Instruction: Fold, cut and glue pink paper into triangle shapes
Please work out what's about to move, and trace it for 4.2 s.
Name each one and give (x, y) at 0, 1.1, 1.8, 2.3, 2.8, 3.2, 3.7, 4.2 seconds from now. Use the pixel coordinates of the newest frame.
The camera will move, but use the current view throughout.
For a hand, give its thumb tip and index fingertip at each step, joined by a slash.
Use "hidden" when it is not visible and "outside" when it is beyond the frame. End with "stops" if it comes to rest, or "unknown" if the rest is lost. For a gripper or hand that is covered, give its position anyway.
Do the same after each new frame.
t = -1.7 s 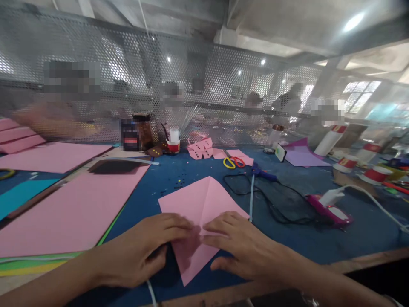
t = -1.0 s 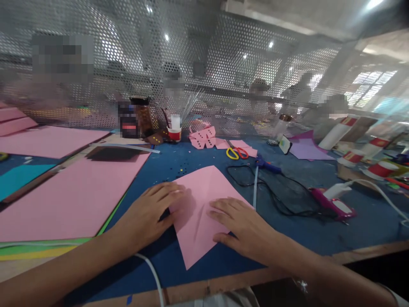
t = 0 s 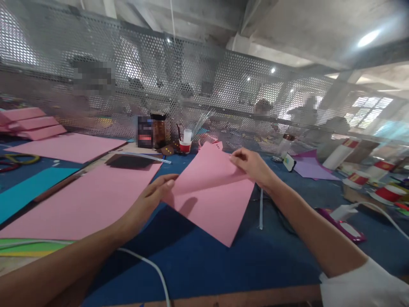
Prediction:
square pink paper sheet with diagonal crease: (213, 189) (212, 237) (212, 243) (208, 243) (212, 245) stops
left hand: (175, 181)/(182, 176) (200, 189)/(198, 196) (197, 193)/(195, 204) (194, 190)/(192, 199) (197, 215)/(203, 208) (198, 216)/(206, 198) stops
right hand: (229, 158)/(231, 160) (202, 179)/(203, 186) (200, 190)/(199, 193) (199, 189)/(198, 193) (216, 193)/(218, 199) (219, 196)/(223, 204) (219, 198)/(222, 204) (220, 198)/(225, 207)

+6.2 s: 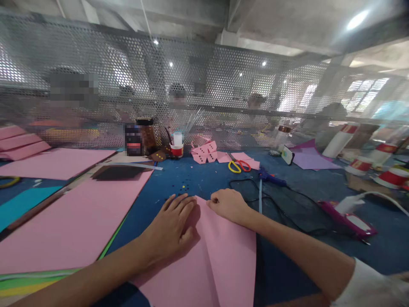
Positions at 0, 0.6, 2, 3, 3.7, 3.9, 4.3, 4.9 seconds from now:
square pink paper sheet with diagonal crease: (208, 254) (209, 253) (207, 245) (186, 199) (185, 199) (186, 198) (187, 198) (182, 189)
left hand: (188, 227)/(199, 204) (189, 226)/(199, 204) (189, 206)/(187, 188) (163, 184)/(159, 181) (151, 172)/(152, 176) (148, 171)/(151, 177) (149, 168)/(157, 175) (159, 176)/(161, 177)
right hand: (211, 201)/(214, 208) (211, 201)/(214, 208) (208, 187)/(215, 197) (206, 204)/(200, 191) (215, 194)/(205, 191) (214, 192)/(205, 187) (226, 192)/(206, 183) (216, 183)/(217, 185)

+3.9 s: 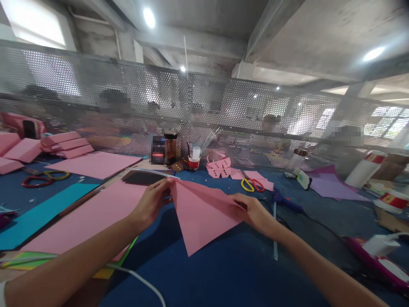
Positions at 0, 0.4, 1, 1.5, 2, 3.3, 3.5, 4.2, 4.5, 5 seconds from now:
square pink paper sheet with diagonal crease: (204, 210) (205, 210) (200, 201) (197, 198) (193, 195) (198, 197) (198, 198) (202, 197) (205, 196) (206, 194)
scissors with red and yellow handles: (250, 182) (250, 182) (250, 182) (250, 182) (248, 182) (264, 195) (264, 196) (265, 196) (267, 195) (270, 196)
left hand: (176, 180)/(176, 185) (176, 178)/(181, 185) (183, 185)/(184, 187) (185, 190)/(184, 193) (185, 189)/(184, 190) (184, 188)/(181, 189) (186, 189)/(185, 188) (189, 195)/(183, 184) (189, 194)/(184, 182) (186, 192)/(184, 184)
right hand: (231, 207)/(222, 201) (241, 210)/(223, 198) (232, 199)/(232, 201) (246, 176)/(245, 176) (246, 179)/(248, 176) (247, 199)/(244, 201) (247, 200)/(245, 204) (245, 199)/(247, 198) (248, 197)/(249, 197) (249, 198)/(251, 198)

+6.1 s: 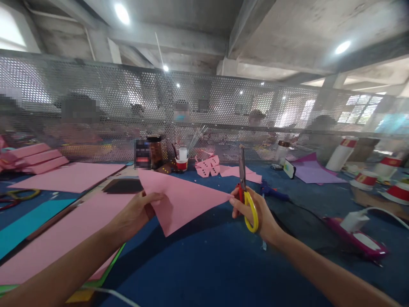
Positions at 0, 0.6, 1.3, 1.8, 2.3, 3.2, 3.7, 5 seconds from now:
square pink paper sheet with diagonal crease: (181, 200) (184, 201) (165, 190) (159, 187) (154, 185) (157, 190) stops
scissors with red and yellow handles: (245, 194) (250, 193) (237, 207) (233, 217) (233, 219) (232, 224) stops
left hand: (168, 195)/(162, 199) (170, 197)/(167, 196) (155, 188)/(149, 187) unknown
right hand: (230, 198)/(233, 197) (235, 195)/(234, 196) (231, 217)/(232, 222) (232, 231)/(240, 240) (231, 235)/(237, 243) (228, 239)/(242, 250) (227, 241)/(242, 250) (227, 240)/(237, 245)

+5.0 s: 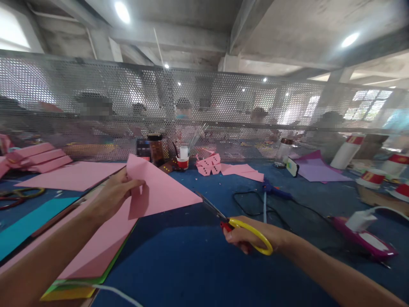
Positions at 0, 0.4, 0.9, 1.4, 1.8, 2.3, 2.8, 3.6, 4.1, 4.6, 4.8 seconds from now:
left hand: (148, 183)/(143, 178) (149, 181)/(145, 169) (149, 180)/(143, 170) (149, 179)/(143, 171) stops
right hand: (227, 240)/(237, 244) (227, 240)/(239, 247) (227, 238)/(240, 246) (227, 237)/(243, 247) (226, 236)/(244, 247) (227, 237)/(244, 246) (226, 238)/(244, 247) (226, 236)/(245, 249) stops

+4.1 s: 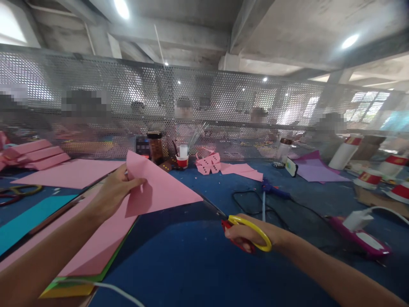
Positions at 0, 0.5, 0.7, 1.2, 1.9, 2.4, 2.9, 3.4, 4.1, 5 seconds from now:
square pink paper sheet with diagonal crease: (156, 188) (156, 187) (156, 187) (156, 188) (156, 188) (148, 178) (152, 185) (165, 213) (187, 231) (201, 224)
scissors with red and yellow handles: (231, 221) (231, 220) (231, 221) (231, 221) (231, 222) (252, 210) (247, 194) (242, 177) stops
left hand: (149, 179)/(142, 172) (149, 179)/(142, 173) (149, 179)/(143, 172) (150, 178)/(143, 170) (151, 178)/(144, 170) (140, 172)/(130, 170) (144, 175)/(138, 165) (157, 191)/(158, 170) (170, 211)/(180, 187) (153, 184)/(175, 197)
right hand: (226, 234)/(245, 247) (226, 234)/(245, 247) (227, 235)/(246, 248) (227, 236)/(247, 248) (226, 237)/(242, 247) (242, 217)/(251, 216) unknown

